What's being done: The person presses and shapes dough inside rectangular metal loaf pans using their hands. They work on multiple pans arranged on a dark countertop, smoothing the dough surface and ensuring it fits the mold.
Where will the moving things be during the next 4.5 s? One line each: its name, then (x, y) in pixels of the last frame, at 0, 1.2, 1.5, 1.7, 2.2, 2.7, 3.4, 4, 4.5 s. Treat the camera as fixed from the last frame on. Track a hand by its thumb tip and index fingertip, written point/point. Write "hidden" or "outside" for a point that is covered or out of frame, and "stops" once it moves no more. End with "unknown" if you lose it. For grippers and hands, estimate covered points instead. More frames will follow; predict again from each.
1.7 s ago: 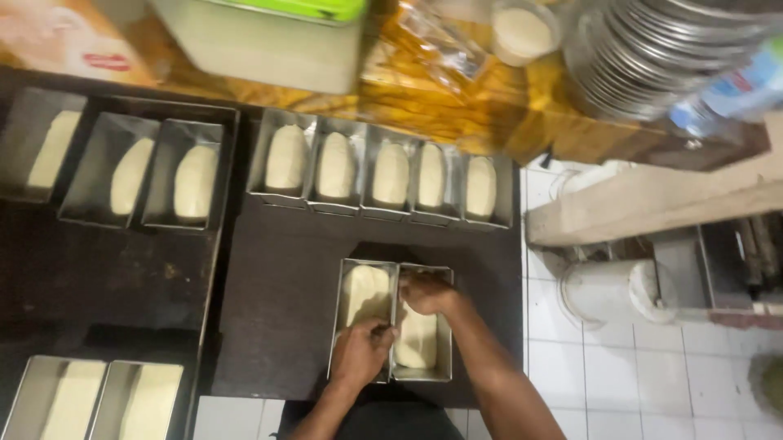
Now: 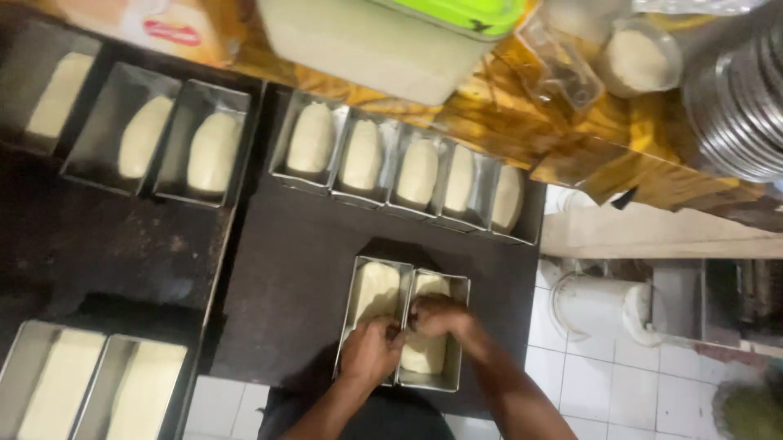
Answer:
left hand: (402, 335)/(397, 325) (404, 336)/(399, 324) (407, 329)/(398, 327) (403, 334)/(398, 327) (404, 332)/(399, 329) (406, 333)/(398, 331) (402, 335)/(398, 329) (405, 337)/(398, 329) (347, 324)/(354, 310)
right hand: (411, 316)/(416, 321) (408, 329)/(404, 330) (407, 311)/(399, 311) (416, 290)/(414, 295) (419, 338)/(427, 337) (411, 361)/(419, 365) (421, 299)/(412, 303) (412, 362)/(416, 364) (412, 296)/(404, 300)

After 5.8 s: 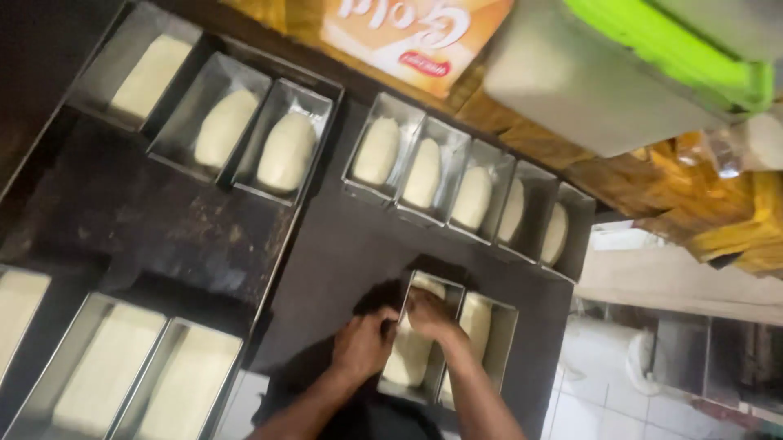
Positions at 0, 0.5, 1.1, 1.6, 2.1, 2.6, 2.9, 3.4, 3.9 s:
right hand: (409, 298)/(398, 303) (404, 326)/(409, 334) (408, 366)/(411, 375) (396, 325)/(400, 330) (405, 298)/(401, 304) (414, 334)/(419, 339) (416, 310)/(417, 313) (396, 375)/(401, 379) (418, 306)/(407, 310)

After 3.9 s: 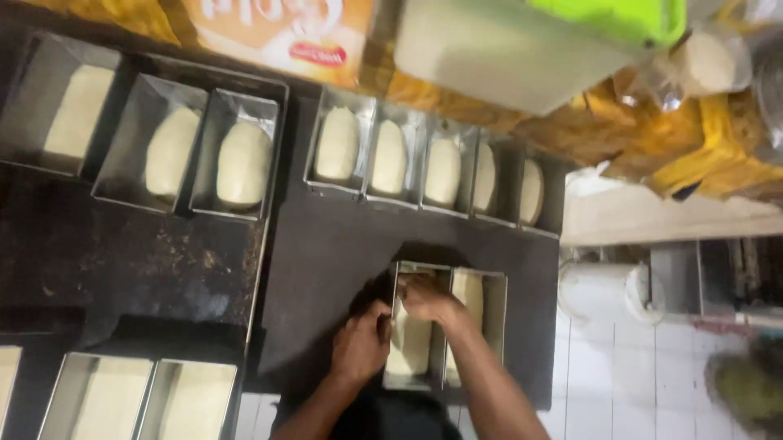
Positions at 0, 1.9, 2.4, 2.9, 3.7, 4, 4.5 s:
pair of metal loaf pans with dough: (445, 326) hidden hidden hidden (454, 329) (429, 300) (448, 319)
right hand: (410, 295)/(400, 300) (455, 297)/(450, 274) (451, 305)/(451, 280) (432, 317)/(428, 310) (520, 317)/(509, 291) (532, 342)/(524, 319) (452, 308)/(455, 281)

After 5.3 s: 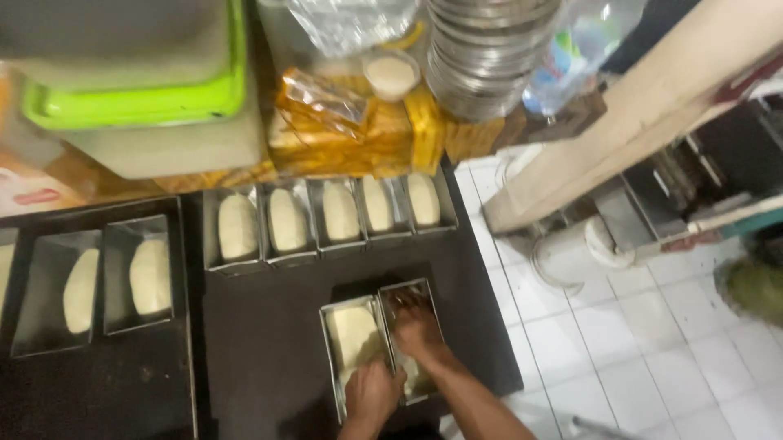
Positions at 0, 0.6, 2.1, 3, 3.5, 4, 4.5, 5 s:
left hand: (399, 368)/(385, 358) (383, 376)/(376, 366) (327, 368)/(326, 367) stops
right hand: (403, 324)/(398, 305) (397, 313)/(384, 298) (356, 332)/(353, 316) (351, 366)/(361, 367) (354, 389)/(354, 389) (335, 333)/(324, 334) (349, 343)/(360, 350) (349, 375)/(356, 381)

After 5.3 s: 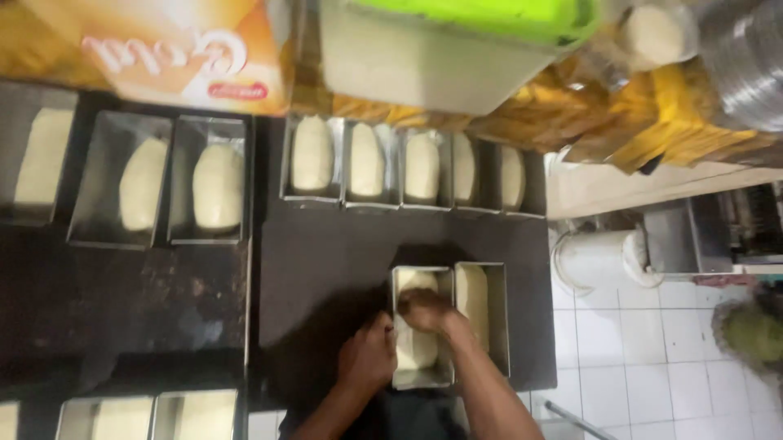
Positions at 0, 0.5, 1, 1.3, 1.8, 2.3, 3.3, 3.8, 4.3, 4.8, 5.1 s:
pair of metal loaf pans with dough: (451, 325) (448, 331) (457, 327) (457, 329) (458, 325) (458, 325) (439, 309) (434, 324) stops
left hand: (393, 336)/(390, 334) (391, 337)/(389, 333) (440, 342)/(440, 315) (457, 334)/(460, 308) (457, 340)/(459, 312) (453, 343)/(463, 304) (445, 309)/(445, 295) (438, 336)/(434, 333) (435, 337)/(429, 339) (436, 337)/(426, 335) (432, 339)/(425, 331)
right hand: (405, 307)/(406, 314) (409, 368)/(412, 368) (465, 288)/(459, 286) (449, 353)/(455, 353) (451, 286)/(445, 289) (465, 361)/(462, 365) (521, 331)/(512, 338) (434, 297)/(431, 301) (437, 299)/(440, 310) (438, 354)/(444, 354) (438, 314)/(431, 319)

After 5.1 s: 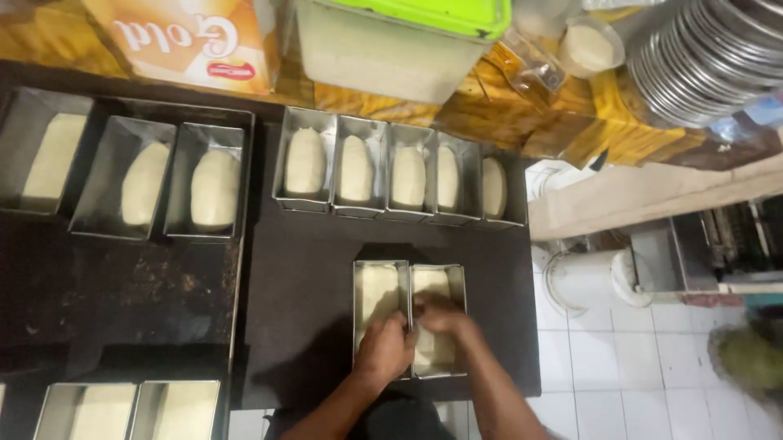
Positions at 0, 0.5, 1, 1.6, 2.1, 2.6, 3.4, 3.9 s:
pair of metal loaf pans with dough: (410, 319) (408, 321) (407, 318) (412, 320) (410, 326) (406, 325) (313, 320) (148, 319)
left hand: (410, 337)/(404, 330) (352, 332)/(353, 310) (345, 328)/(349, 315) (347, 327)/(349, 315) (409, 309)/(415, 302) (410, 324)/(404, 322) (319, 312)/(307, 311) (141, 305)/(145, 310)
right hand: (419, 318)/(412, 323) (390, 293)/(387, 304) (370, 359)/(367, 360) (360, 301)/(362, 301) (416, 345)/(417, 341) (423, 283)/(421, 292) (449, 335)/(446, 342) (437, 335)/(434, 342)

